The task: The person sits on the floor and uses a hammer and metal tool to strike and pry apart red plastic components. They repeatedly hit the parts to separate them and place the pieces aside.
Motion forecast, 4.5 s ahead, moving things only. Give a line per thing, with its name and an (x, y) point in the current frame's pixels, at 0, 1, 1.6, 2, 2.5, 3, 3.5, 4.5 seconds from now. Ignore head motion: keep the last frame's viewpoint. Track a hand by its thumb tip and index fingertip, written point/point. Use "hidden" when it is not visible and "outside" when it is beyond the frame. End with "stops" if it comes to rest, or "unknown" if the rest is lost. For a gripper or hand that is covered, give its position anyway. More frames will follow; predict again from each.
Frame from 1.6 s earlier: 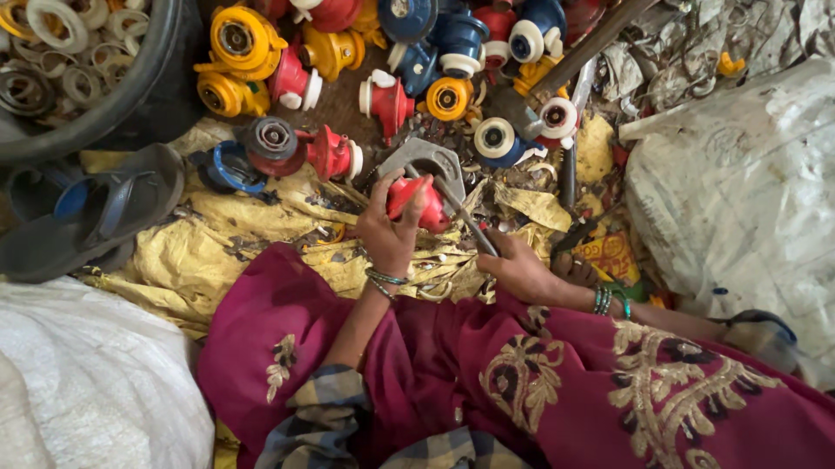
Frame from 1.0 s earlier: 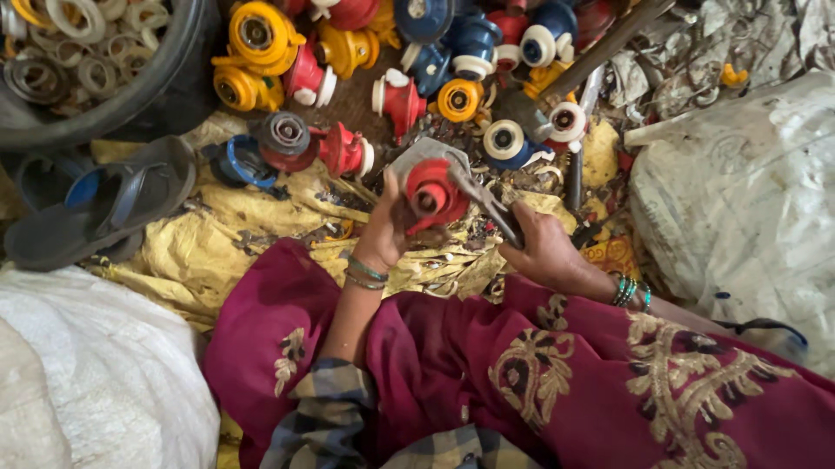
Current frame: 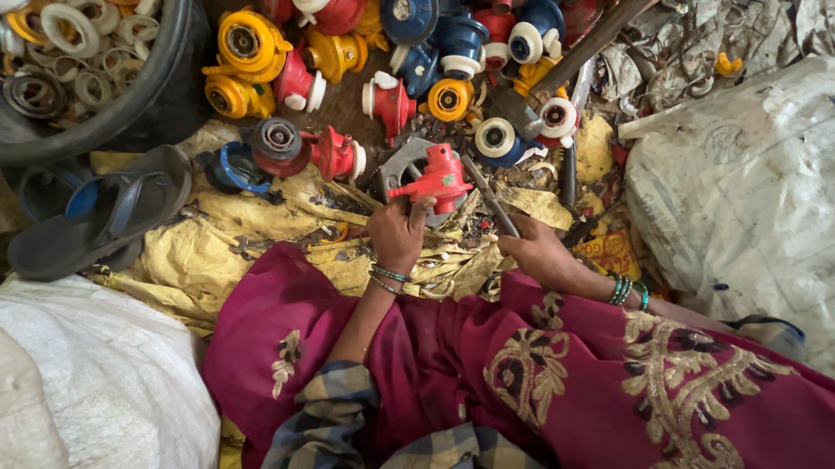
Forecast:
red gas regulator: (438, 182) (430, 195) (442, 192) (427, 200) (439, 200) (438, 187) (447, 195) (430, 163)
left hand: (431, 201)/(418, 212) (425, 191)/(414, 166) (452, 222)/(423, 164) (399, 187)/(426, 215) (460, 223)/(435, 171) (437, 206)/(398, 156) (412, 191)/(436, 175) (440, 207)/(401, 149)

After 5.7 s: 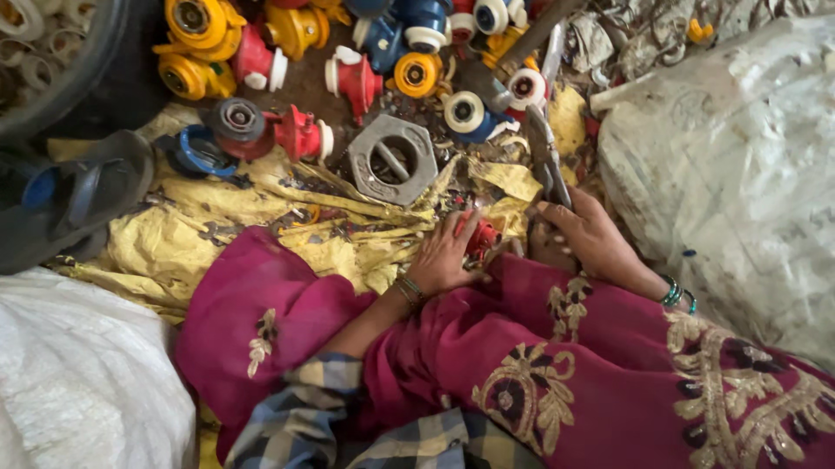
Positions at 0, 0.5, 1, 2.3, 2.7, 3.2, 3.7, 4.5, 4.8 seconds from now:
red gas regulator: (479, 238) (484, 246) (487, 238) (404, 164) (407, 170) (411, 170) (410, 170) (344, 144) (351, 151)
metal pliers: (549, 167) (537, 177) (540, 198) hidden hidden hidden hidden hidden (528, 196)
left hand: (491, 276)/(473, 205) (473, 235)/(469, 217) (488, 253)/(480, 222) (407, 192)/(398, 154) (416, 207)/(395, 153) (424, 209)/(399, 153) (423, 211)/(398, 153) (358, 175)/(332, 137) (318, 170)/(333, 142)
right hand: (541, 207)/(538, 209) (541, 212)/(539, 199) (540, 207)/(536, 183) (455, 158)/(444, 156) (452, 169)/(453, 161) (452, 161)/(455, 156) (463, 146)/(460, 174) (452, 196)/(447, 190) (488, 112)/(487, 89)

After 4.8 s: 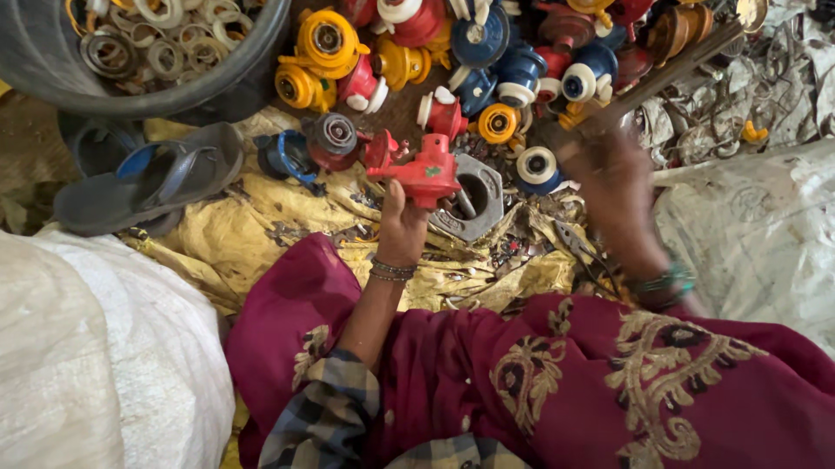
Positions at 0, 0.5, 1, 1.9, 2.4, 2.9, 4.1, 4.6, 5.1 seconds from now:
red gas regulator: (425, 172) (468, 195) (530, 218) (431, 194) (444, 197) stops
hammer with wooden handle: (624, 102) (624, 102) (624, 102) (630, 106) (636, 123) (632, 170) (571, 214) (545, 209) (513, 230)
left hand: (394, 184)/(410, 161) (440, 193)/(456, 171) (503, 230)/(503, 192) (400, 185)/(403, 202) (417, 189)/(413, 213) (417, 193)/(416, 209) (412, 200)/(415, 221) stops
right hand: (562, 160)/(566, 140) (496, 235)/(507, 182) (564, 190)/(508, 205) (653, 115)/(647, 87) (648, 115)/(655, 107) (650, 198)/(666, 186) (554, 240)/(564, 213) (541, 236)/(551, 214) (521, 243)/(532, 209)

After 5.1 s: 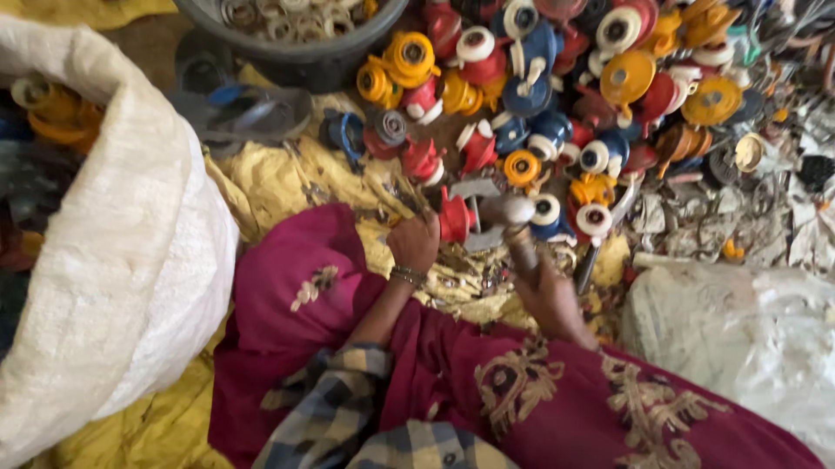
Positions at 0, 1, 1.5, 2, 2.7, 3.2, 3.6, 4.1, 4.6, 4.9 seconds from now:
hammer with wooden handle: (518, 241) (524, 242) (667, 274) (523, 251) (617, 264) (720, 272) (550, 231) (525, 243) (534, 248) (665, 269)
left hand: (430, 204)/(426, 224) (428, 209)/(424, 228) (428, 209)/(426, 226) (432, 209)/(427, 218) (425, 211)/(422, 214) (427, 213)/(422, 216) (430, 214)/(425, 213) (433, 214)/(427, 212) (416, 204)/(419, 206) (424, 206)/(422, 207)
right hand: (515, 269)/(532, 243) (514, 272)/(528, 253) (539, 261)/(544, 246) (518, 285)/(535, 280) (534, 274)/(548, 259) (590, 266)/(582, 271) (543, 273)/(554, 266) (522, 281)/(537, 264) (526, 279)/(543, 273) (584, 273)/(578, 270)

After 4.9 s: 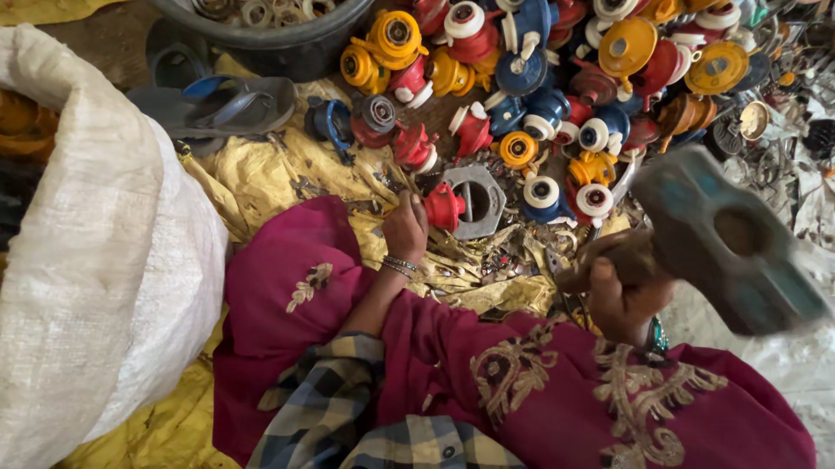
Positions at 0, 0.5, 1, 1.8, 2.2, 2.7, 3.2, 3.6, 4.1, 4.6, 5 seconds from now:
red gas regulator: (444, 207) (448, 208) (447, 200) (447, 209) (447, 195) (427, 190) (441, 205) (447, 213) stops
hammer with wooden handle: (665, 250) (597, 217) (543, 222) (725, 248) (523, 237) (521, 243) (520, 241) (711, 252) (645, 210) (540, 219) (583, 216)
left hand: (418, 196)/(415, 197) (425, 199)/(420, 201) (424, 196)/(418, 189) (422, 199)/(416, 201) (422, 198)/(416, 192) (401, 185)/(407, 189) (418, 188)/(416, 190) (424, 194)/(419, 196) stops
right hand: (583, 258)/(577, 254) (559, 255)/(564, 244) (537, 263)/(550, 246) (578, 253)/(579, 250) (527, 281)/(537, 266) (521, 278)/(534, 276) (520, 275)/(533, 270) (598, 255)/(585, 244) (576, 258)/(577, 245) (536, 252)/(549, 236) (518, 261)/(533, 235)

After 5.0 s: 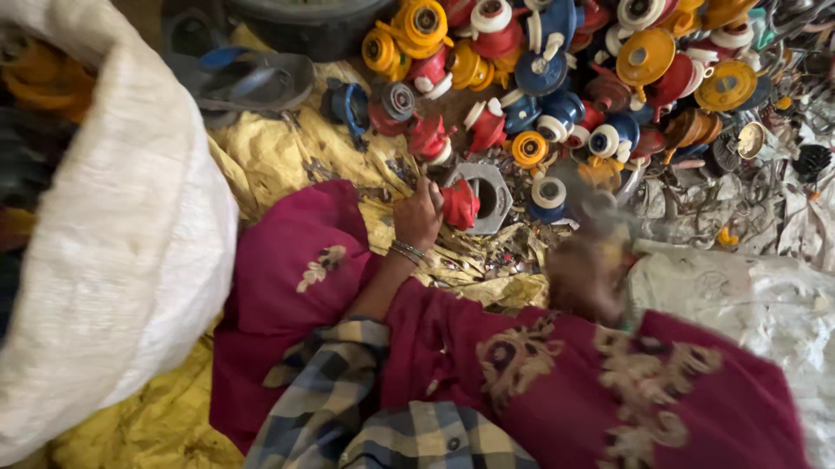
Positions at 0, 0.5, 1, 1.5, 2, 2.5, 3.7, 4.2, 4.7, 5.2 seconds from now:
red gas regulator: (459, 205) (460, 204) (457, 205) (458, 203) (457, 208) (448, 204) (454, 211) (462, 218) (459, 225) (446, 209)
hammer with wooden handle: (592, 221) (743, 260) (698, 221) (552, 215) (515, 229) (532, 242) (759, 267) (597, 218) (525, 251) (551, 240)
left hand: (438, 188)/(429, 185) (436, 187)/(426, 168) (434, 189)/(426, 182) (435, 193)/(429, 191) (435, 191)/(430, 190) (426, 184)/(425, 189) (431, 192)/(425, 194) (443, 204)/(438, 204) (439, 200)/(427, 188) (423, 189)/(423, 194)
right hand: (525, 261)/(541, 237) (570, 253)/(581, 235) (610, 258)/(610, 245) (550, 256)/(551, 251) (529, 258)/(546, 242) (529, 274)/(536, 277) (704, 246)/(689, 213) (580, 262)/(581, 254) (533, 279)/(538, 262) (553, 265)/(567, 267)

